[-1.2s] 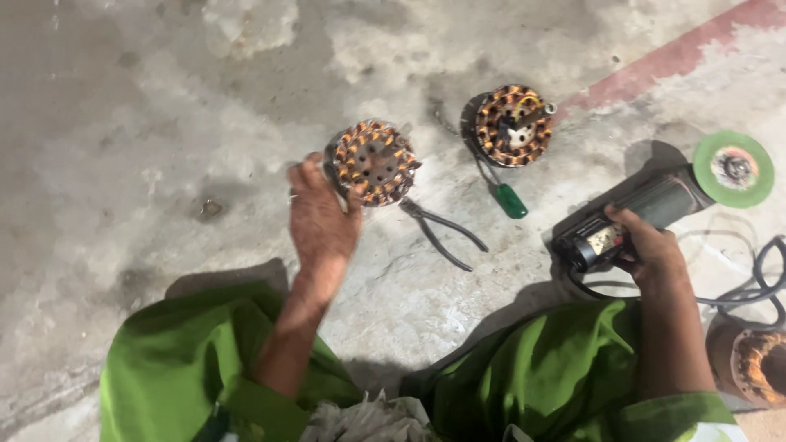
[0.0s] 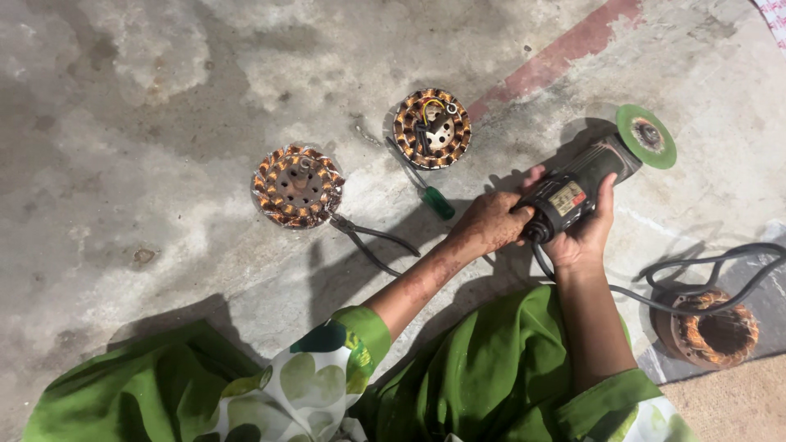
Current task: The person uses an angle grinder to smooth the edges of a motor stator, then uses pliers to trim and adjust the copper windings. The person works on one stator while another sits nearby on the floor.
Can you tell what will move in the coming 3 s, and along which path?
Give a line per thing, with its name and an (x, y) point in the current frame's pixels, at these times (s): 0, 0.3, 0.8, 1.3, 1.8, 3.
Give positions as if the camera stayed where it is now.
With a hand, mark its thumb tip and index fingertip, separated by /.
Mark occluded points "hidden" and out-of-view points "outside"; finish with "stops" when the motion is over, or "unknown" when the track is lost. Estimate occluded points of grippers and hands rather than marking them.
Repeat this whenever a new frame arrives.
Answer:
angle grinder with green disc: (592, 176) (604, 169) (582, 148) (506, 155) (415, 217) (397, 222)
copper-wound stator with rusty brown center: (297, 187) (297, 187) (297, 187) (297, 187) (297, 174) (292, 171)
left hand: (534, 210)/(527, 222) (562, 213)/(549, 214) (522, 233)/(531, 221) (252, 196)/(248, 189) (279, 186)/(281, 180) (279, 184)/(281, 182)
right hand: (616, 173)/(553, 166) (611, 171)/(569, 160) (561, 171)/(534, 169) (480, 220)/(511, 161) (417, 287)/(435, 205) (403, 290)/(421, 207)

